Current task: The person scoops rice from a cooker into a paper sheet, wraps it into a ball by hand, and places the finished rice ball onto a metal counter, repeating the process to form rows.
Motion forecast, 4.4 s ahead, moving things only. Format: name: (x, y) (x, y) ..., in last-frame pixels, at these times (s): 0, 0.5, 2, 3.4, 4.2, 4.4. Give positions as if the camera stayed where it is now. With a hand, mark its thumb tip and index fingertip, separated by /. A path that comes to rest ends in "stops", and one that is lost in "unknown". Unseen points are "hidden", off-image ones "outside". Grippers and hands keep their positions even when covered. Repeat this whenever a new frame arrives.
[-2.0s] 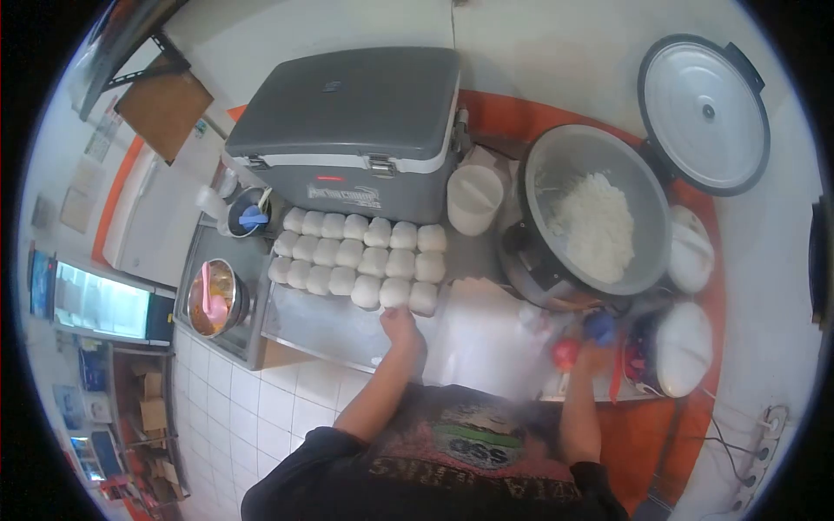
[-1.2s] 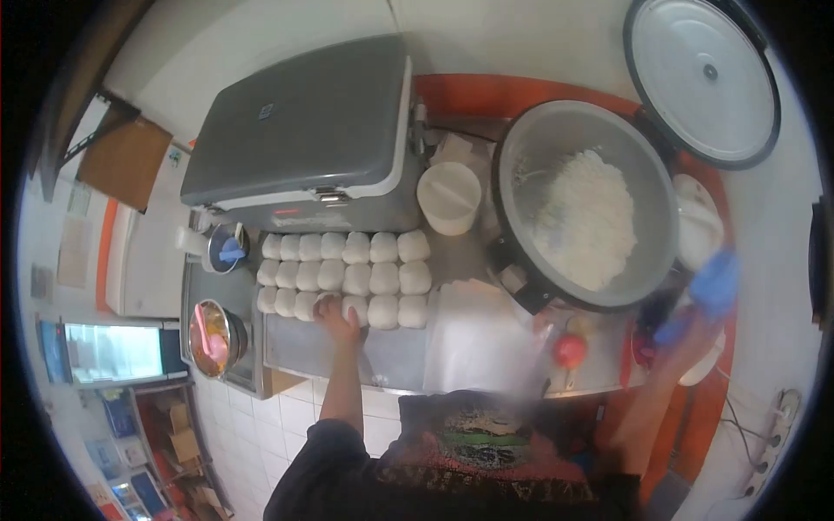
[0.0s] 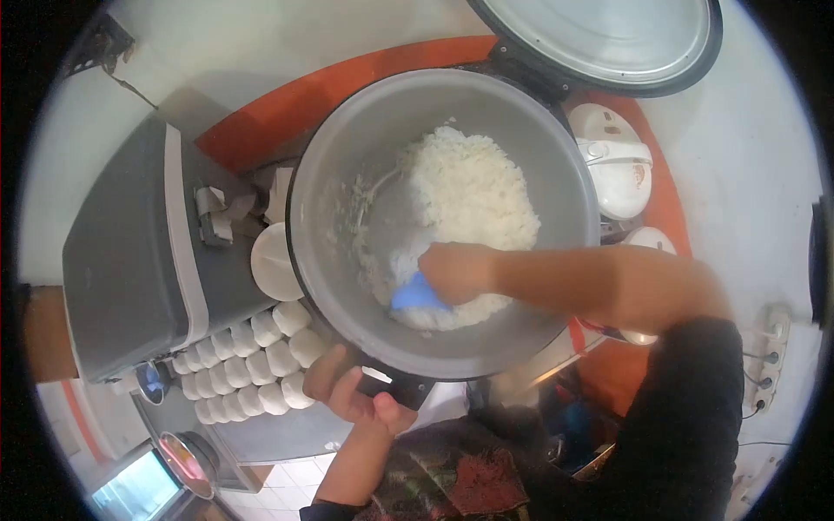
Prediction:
blue plastic rice scoop: (420, 294) (403, 288) (438, 388) (537, 304) stops
left hand: (387, 397)/(354, 367) (391, 392)/(352, 368) (369, 379)/(368, 359) (355, 397)/(350, 389) (402, 422)/(397, 413) (384, 406)/(383, 403)
right hand: (447, 291)/(447, 288) (439, 320)/(442, 317) (461, 413)/(460, 387) (441, 420)/(412, 406) (418, 409)/(419, 403) (429, 394)/(430, 388)

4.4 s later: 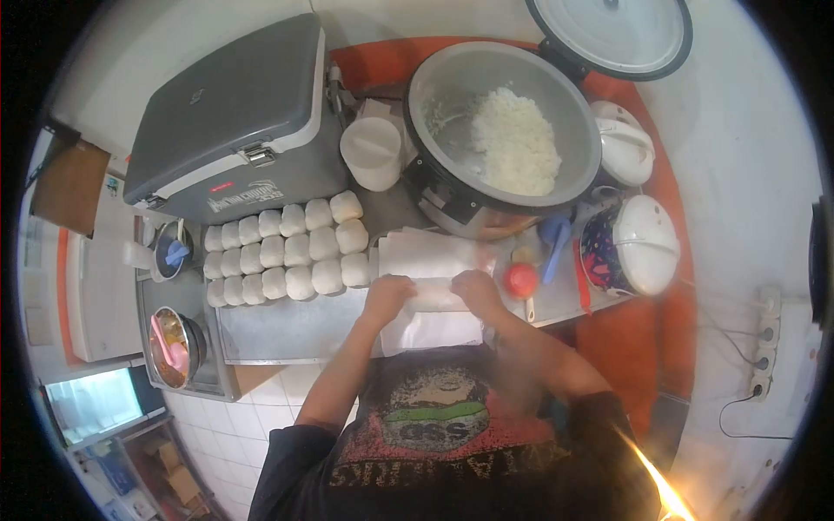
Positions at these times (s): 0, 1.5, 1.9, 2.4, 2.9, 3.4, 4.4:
blue plastic rice scoop: (555, 238) (555, 238) (555, 238) (555, 238) (555, 238) (567, 231) (486, 115)
paper-wrapped rice ball: (431, 293) (425, 293) (412, 287) (369, 291) (242, 328) (223, 319) (223, 319)
left hand: (411, 293)/(410, 292) (409, 312)/(410, 307) (401, 307)/(405, 300) (368, 303)/(360, 287) (236, 332)/(240, 332) (221, 328)/(217, 333) (448, 198)/(452, 179)
right hand: (455, 290)/(455, 288) (427, 290)/(445, 286) (399, 303)/(419, 269) (361, 281)/(370, 265) (520, 249)/(528, 243) (542, 229)/(547, 230) (501, 112)/(495, 103)

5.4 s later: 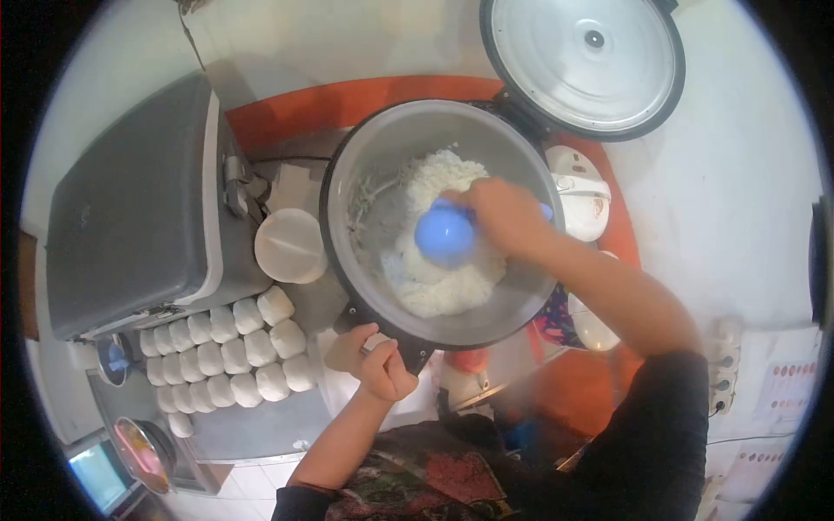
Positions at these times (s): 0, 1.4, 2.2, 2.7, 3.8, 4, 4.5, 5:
blue plastic rice scoop: (447, 234) (420, 246) (415, 290) (414, 237) (378, 390) (381, 396) (503, 348) (504, 315)
left hand: (394, 353)/(389, 347) (391, 357)/(387, 352) (391, 356)/(386, 352) (394, 353)/(390, 346) (356, 417)/(342, 375) (340, 378)/(341, 355) (360, 364)/(355, 345) (363, 372)/(359, 368)
right hand: (478, 211)/(455, 200) (456, 242)/(432, 227) (444, 288)/(442, 283) (431, 267)/(428, 268) (409, 408)/(389, 390) (409, 411)/(395, 390) (504, 371)/(516, 347) (471, 357)/(476, 342)

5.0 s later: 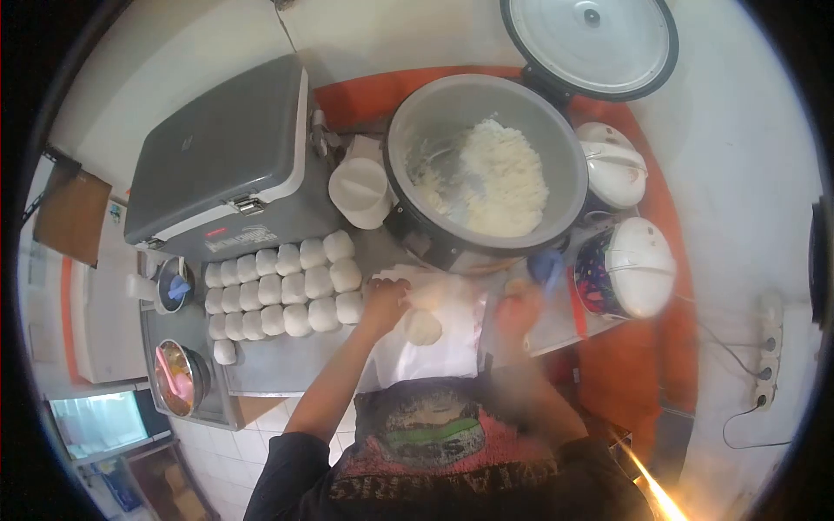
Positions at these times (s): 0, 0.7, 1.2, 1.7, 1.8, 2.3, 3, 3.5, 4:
left hand: (407, 302)/(405, 299) (385, 323)/(388, 314) (385, 323)/(376, 316) (394, 350)/(386, 349) (389, 345)/(385, 345) (392, 341)/(403, 338) (401, 320)/(398, 319) (403, 325)/(401, 321) (393, 335)/(399, 325)
right hand: (509, 300)/(514, 284) (443, 350)/(422, 327) (450, 353)/(429, 331) (442, 354)/(429, 335) (443, 353)/(430, 334) (435, 356)/(429, 338) (441, 323)/(443, 322) (443, 317)/(441, 309) (455, 332)/(446, 322)

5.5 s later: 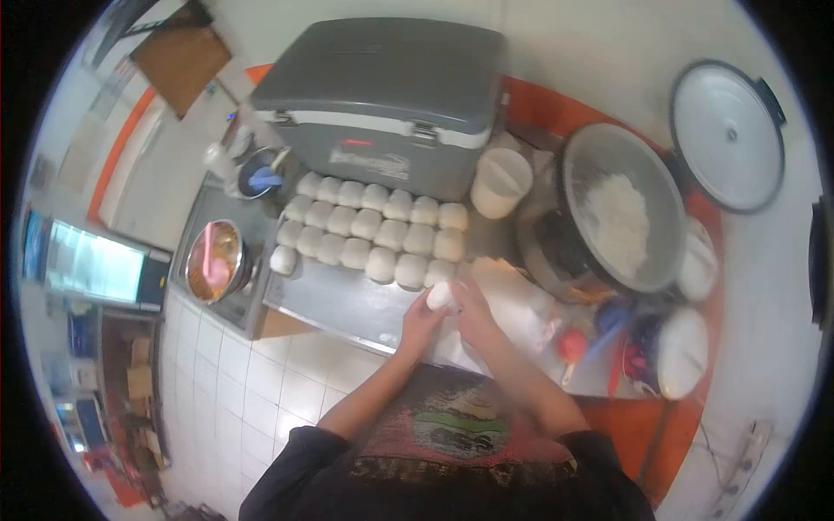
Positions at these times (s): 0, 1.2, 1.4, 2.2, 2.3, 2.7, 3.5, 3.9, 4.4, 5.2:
blue plastic rice scoop: (610, 323) (688, 322) (667, 204) (571, 237) (578, 236) (594, 202) (500, 321) (499, 320) (587, 343) (609, 329)
paper-wrapped rice ball: (440, 296) (296, 271) (299, 263) (305, 267) stops
left hand: (442, 306)/(439, 291) (294, 266)/(303, 267) (311, 248)/(296, 254) (586, 235)/(582, 213) (585, 235)/(582, 215) (587, 238)/(580, 218) (468, 337)/(492, 286) (469, 328)/(488, 287) (495, 299)/(503, 279) (490, 332)/(494, 328)
right hand: (451, 288)/(459, 275) (676, 330)/(688, 334) (678, 230)/(687, 207) (588, 249)/(585, 248) (596, 249)/(592, 247) (608, 219)/(608, 224) (513, 345)/(519, 319) (508, 352)/(510, 324) (573, 369)/(593, 356) (509, 333)/(510, 321)

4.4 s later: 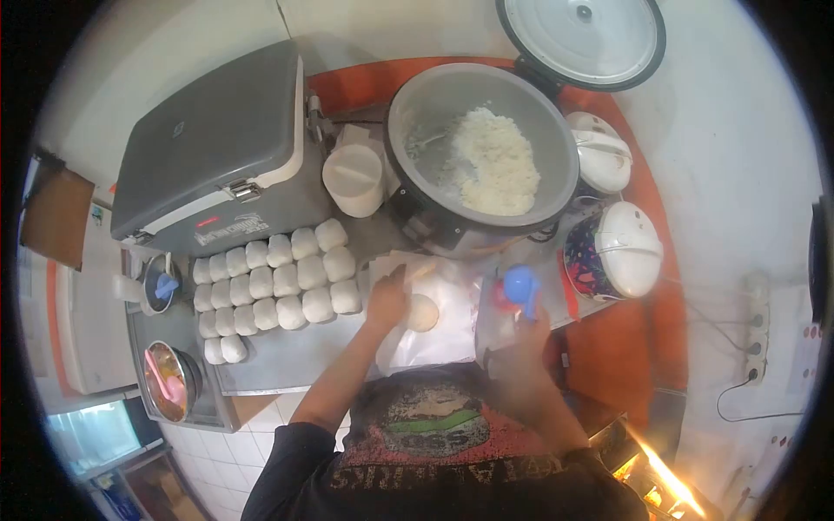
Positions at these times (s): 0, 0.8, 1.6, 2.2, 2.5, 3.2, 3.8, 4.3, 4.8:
blue plastic rice scoop: (521, 287) (536, 264) stops
paper-wrapped rice ball: (421, 313) (419, 315) (415, 312) (420, 317) (423, 312) (417, 312) (420, 305) (414, 299) (398, 298)
left hand: (403, 294)/(401, 271) (410, 329)/(412, 324) (384, 321)/(377, 311) (419, 328)/(419, 318) (407, 321)/(407, 319) (398, 307)/(400, 301) (395, 303)/(400, 299) (401, 315)/(401, 310) (382, 319)/(388, 310)
right hand: (519, 318)/(533, 296) (429, 321)/(426, 309) (444, 339)/(425, 318) (429, 327)/(429, 318) (441, 311)/(443, 310) (440, 307)/(437, 299) (446, 294)/(441, 283) (410, 299)/(429, 295) (382, 312)/(400, 288)

